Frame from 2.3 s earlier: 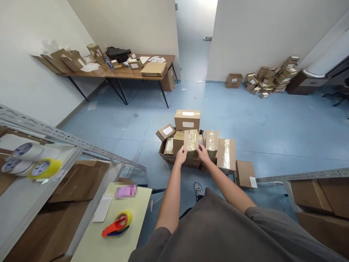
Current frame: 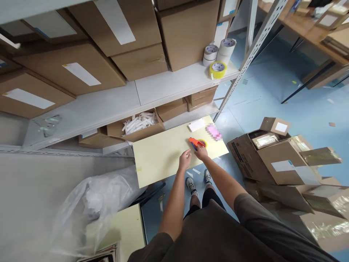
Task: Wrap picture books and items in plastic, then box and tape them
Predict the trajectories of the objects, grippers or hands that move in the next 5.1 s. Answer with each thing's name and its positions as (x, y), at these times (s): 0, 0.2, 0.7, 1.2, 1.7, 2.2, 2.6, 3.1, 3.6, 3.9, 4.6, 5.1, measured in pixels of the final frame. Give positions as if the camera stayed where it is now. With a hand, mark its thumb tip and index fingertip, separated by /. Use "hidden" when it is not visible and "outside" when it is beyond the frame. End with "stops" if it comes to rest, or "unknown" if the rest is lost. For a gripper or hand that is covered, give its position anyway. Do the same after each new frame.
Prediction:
orange and blue tape dispenser: (197, 144) (198, 143) (189, 140) (187, 147) (194, 125) (191, 87) (186, 82) (191, 81) stops
left hand: (190, 154)/(190, 150) (188, 155)/(188, 151) (175, 143)/(172, 134) (166, 147)/(170, 147) (162, 125)/(167, 121) (156, 111)/(149, 108) (158, 117)/(153, 115) (154, 149)/(152, 143) (127, 238)/(121, 232) outside outside outside
right hand: (195, 151)/(196, 145) (196, 148)/(196, 146) (192, 149)/(191, 140) (189, 159)/(189, 146) (196, 135)/(195, 125) (194, 93)/(191, 88) (189, 85)/(186, 80) (171, 124)/(167, 122) (127, 205)/(117, 200) outside outside outside

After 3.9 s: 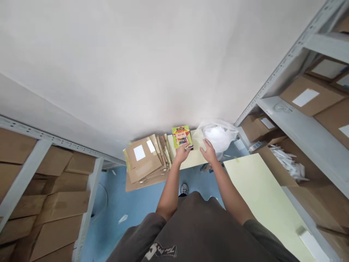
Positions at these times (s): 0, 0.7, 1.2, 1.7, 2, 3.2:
small pink picture book: (182, 138) (181, 139) (174, 141) (185, 136) (222, 144) (329, 192)
left hand: (190, 148)/(191, 144) (176, 142)/(174, 140) (171, 144)/(172, 143) (180, 139)/(182, 136) (215, 145)/(215, 143) (318, 189)/(316, 185)
right hand: (200, 147)/(202, 139) (182, 144)/(183, 138) (180, 143)/(180, 139) (190, 139)/(190, 136) (227, 150)/(228, 146) (326, 204)/(331, 201)

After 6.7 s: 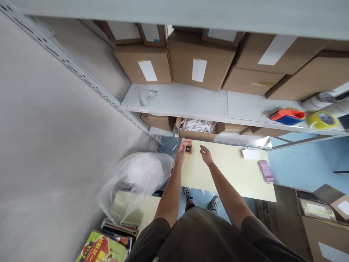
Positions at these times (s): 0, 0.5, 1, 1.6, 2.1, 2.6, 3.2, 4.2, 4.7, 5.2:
orange and blue tape dispenser: (288, 116) (288, 116) (288, 116) (288, 115) (268, 166) (251, 175) (254, 179) stops
left hand: (187, 144)/(185, 142) (239, 147)/(235, 141) (282, 138)/(279, 128) (258, 141)/(257, 132) (246, 153)/(246, 145) (240, 170)/(240, 164) (231, 177)/(227, 168) (136, 189)/(132, 186) unknown
right hand: (200, 150)/(199, 147) (260, 159)/(258, 152) (298, 123)/(299, 112) (286, 123)/(289, 115) (269, 175)/(269, 166) (255, 183)/(251, 176) (253, 168)/(251, 157) (145, 181)/(141, 173) (143, 176)/(140, 171) (144, 180)/(140, 179)

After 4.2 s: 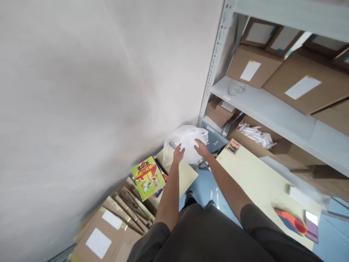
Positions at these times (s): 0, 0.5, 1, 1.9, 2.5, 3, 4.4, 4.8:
thin clear plastic bag: hidden hidden (183, 145) (180, 150) (182, 149) (234, 163) (248, 175) (246, 173)
right hand: (195, 146)/(193, 139) (186, 143)/(185, 139) (185, 147)/(183, 145) (188, 151)/(187, 151) (198, 143)/(200, 144) (248, 162)/(246, 162) unknown

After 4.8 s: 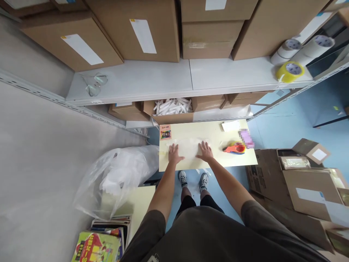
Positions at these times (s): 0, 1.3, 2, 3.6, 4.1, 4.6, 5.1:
small pink picture book: (165, 132) (162, 135) (183, 149) (185, 148) (192, 147) (194, 148) (206, 147)
thin clear plastic bag: (190, 148) (192, 150) (192, 150) (197, 149) (199, 147) (200, 149) (209, 148)
left hand: (185, 158)/(179, 145) (159, 138)/(159, 137) (178, 154)/(178, 153) (184, 156)/(187, 153) (189, 153)/(187, 150) unknown
right hand: (196, 156)/(198, 144) (167, 131)/(166, 132) (185, 153)/(187, 151) (182, 151)/(183, 151) unknown

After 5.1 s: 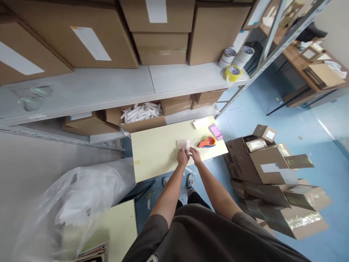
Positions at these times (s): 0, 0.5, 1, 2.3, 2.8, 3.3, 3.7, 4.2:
small pink picture book: (183, 147) (180, 150) (148, 143) (149, 138) stops
thin clear plastic bag: (185, 147) (181, 150) (148, 142) (150, 138) stops
left hand: (188, 155)/(185, 151) (177, 158)/(178, 153) (144, 153)/(145, 146) (117, 192)/(109, 186) outside unknown
right hand: (190, 149)/(189, 148) (186, 150)/(185, 151) (153, 142)/(152, 142) (130, 168)/(126, 157) outside outside outside outside

